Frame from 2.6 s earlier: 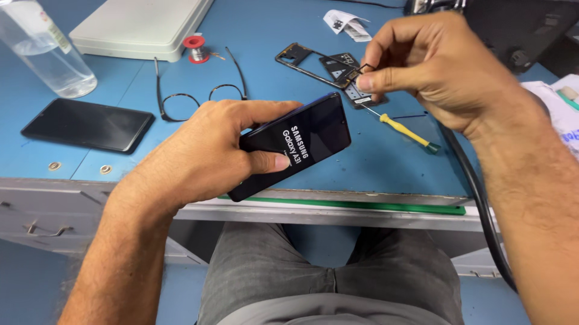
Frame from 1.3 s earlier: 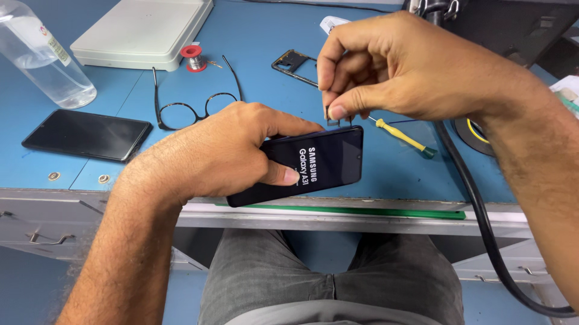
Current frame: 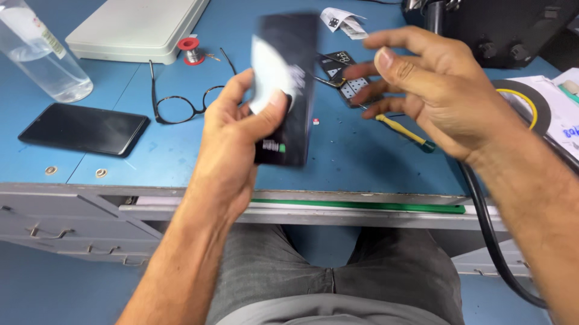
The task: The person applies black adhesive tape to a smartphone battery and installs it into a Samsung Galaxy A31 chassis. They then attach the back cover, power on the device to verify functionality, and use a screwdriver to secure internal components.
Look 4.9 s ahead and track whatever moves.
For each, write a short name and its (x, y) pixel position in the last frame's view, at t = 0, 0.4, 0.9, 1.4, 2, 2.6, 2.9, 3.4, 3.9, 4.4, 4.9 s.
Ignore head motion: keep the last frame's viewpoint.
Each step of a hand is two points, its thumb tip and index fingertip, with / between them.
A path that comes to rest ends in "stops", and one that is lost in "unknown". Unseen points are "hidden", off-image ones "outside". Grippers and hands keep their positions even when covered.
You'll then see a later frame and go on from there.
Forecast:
blue Samsung Galaxy A31 phone: (285, 88) (287, 82) (312, 74) (284, 62) (242, 62) (315, 128) (336, 151) (339, 160) stops
yellow screwdriver with green cap: (403, 131) (403, 131) (403, 131) (403, 131) (403, 131) (403, 131) (403, 131) (398, 112) (424, 104) (475, 74) (496, 56)
left hand: (285, 96)/(283, 72) (298, 79)/(291, 73) (294, 91)/(300, 65) (270, 88)/(275, 63) (240, 94)/(234, 60) (280, 144)/(257, 123) (290, 169)/(269, 134) (278, 129)/(280, 105) (324, 129)/(337, 122) (328, 125)/(341, 123) (306, 91)/(315, 101)
right hand: (380, 62)/(360, 54) (313, 128)/(305, 114) (347, 108)/(331, 105) (360, 83)/(336, 98) (348, 44)/(337, 64) (361, 151)/(353, 124) (385, 172)/(371, 145) (396, 126)/(401, 112) (423, 116)/(431, 116) (461, 78)/(471, 67) (501, 56)/(501, 54)

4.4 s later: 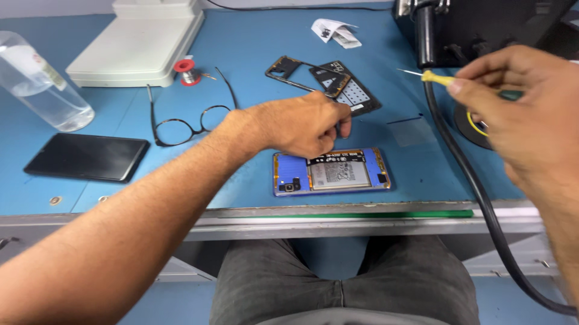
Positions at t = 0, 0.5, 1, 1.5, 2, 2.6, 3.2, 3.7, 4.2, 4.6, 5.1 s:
yellow screwdriver with green cap: (460, 83) (476, 66) (450, 55) (355, 34) (338, 34) (339, 40) (331, 59) (316, 98) (311, 107) stops
left hand: (323, 136)/(336, 133) (299, 104)/(309, 113) (288, 104)/(294, 103) (308, 116)/(300, 109) (300, 109)/(294, 101) (299, 100)/(294, 99) (310, 128)/(302, 121) (299, 152)/(307, 144) (266, 118)/(269, 101) (249, 121)/(251, 112) (265, 107)/(264, 96)
right hand: (451, 85)/(460, 74) (488, 62)/(488, 60) (456, 54)/(457, 47) outside/(355, 11) outside/(331, 18) (343, 14)/(334, 27) (333, 55)/(323, 12) (318, 95)/(304, 74) (297, 105)/(288, 62) (302, 100)/(287, 60) (295, 102)/(283, 57)

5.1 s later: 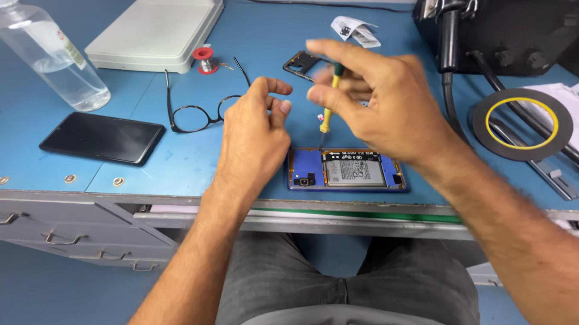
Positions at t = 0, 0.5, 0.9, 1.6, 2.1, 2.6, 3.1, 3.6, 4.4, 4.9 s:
yellow screwdriver with green cap: (330, 103) (334, 58) (327, 63) (307, 83) (301, 97) (299, 103) (290, 101) (286, 102) (449, 32) (377, 34)
left hand: (284, 101)/(283, 89) (299, 120)/(308, 113) (299, 123)/(308, 116) (292, 132)/(296, 123) (285, 136)/(291, 125) (304, 153)/(289, 120) (303, 155)/(288, 123) (305, 154)/(287, 125) (332, 104)/(337, 99) (317, 88)/(326, 82)
right hand: (316, 96)/(309, 51) (336, 34)/(338, 29) (325, 43)/(322, 1) (300, 69)/(293, 38) (294, 86)/(285, 64) (286, 104)/(271, 55) (282, 96)/(267, 54) (274, 100)/(256, 51) (474, 3)/outside outside/(389, 2)

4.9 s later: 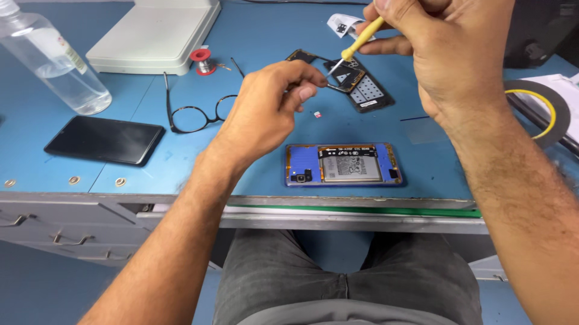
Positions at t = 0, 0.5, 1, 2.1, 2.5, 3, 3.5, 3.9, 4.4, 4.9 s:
yellow screwdriver with green cap: (369, 32) (333, 56) (304, 98) (291, 117) (296, 113) (290, 110) (325, 71) (336, 73) (339, 83) (329, 115)
left hand: (312, 88)/(321, 81) (297, 109)/(308, 106) (287, 140)/(300, 137) (304, 97)/(297, 88) (342, 97)/(336, 92) (301, 94)/(290, 80) (279, 122)/(290, 117) (300, 133)/(313, 132) (314, 141)/(324, 140) (304, 157)/(314, 144)
right hand: outside (334, 25)/(335, 23) (308, 80)/(288, 67) (283, 113)/(267, 71) (284, 109)/(276, 63) (281, 106)/(263, 57) (322, 60)/(318, 1) (337, 62)/outside (337, 77)/(331, 30) (330, 110)/(315, 76)

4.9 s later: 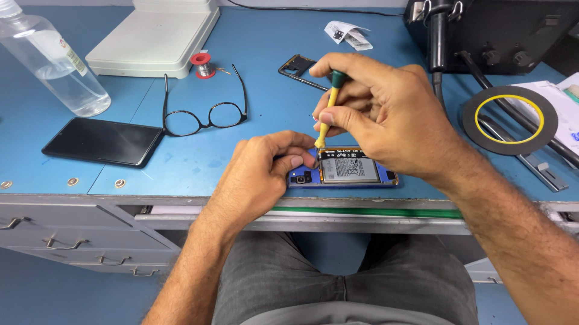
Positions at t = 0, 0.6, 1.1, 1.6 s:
yellow screwdriver with green cap: (328, 114) (328, 128) (324, 133) (322, 135)
left hand: (303, 156)/(313, 144) (316, 170)/(311, 143) (325, 196)/(300, 109) (325, 194)/(297, 107)
right hand: (329, 110)/(315, 76) (319, 139)/(314, 93) (319, 124)/(305, 85) (312, 127)/(299, 90)

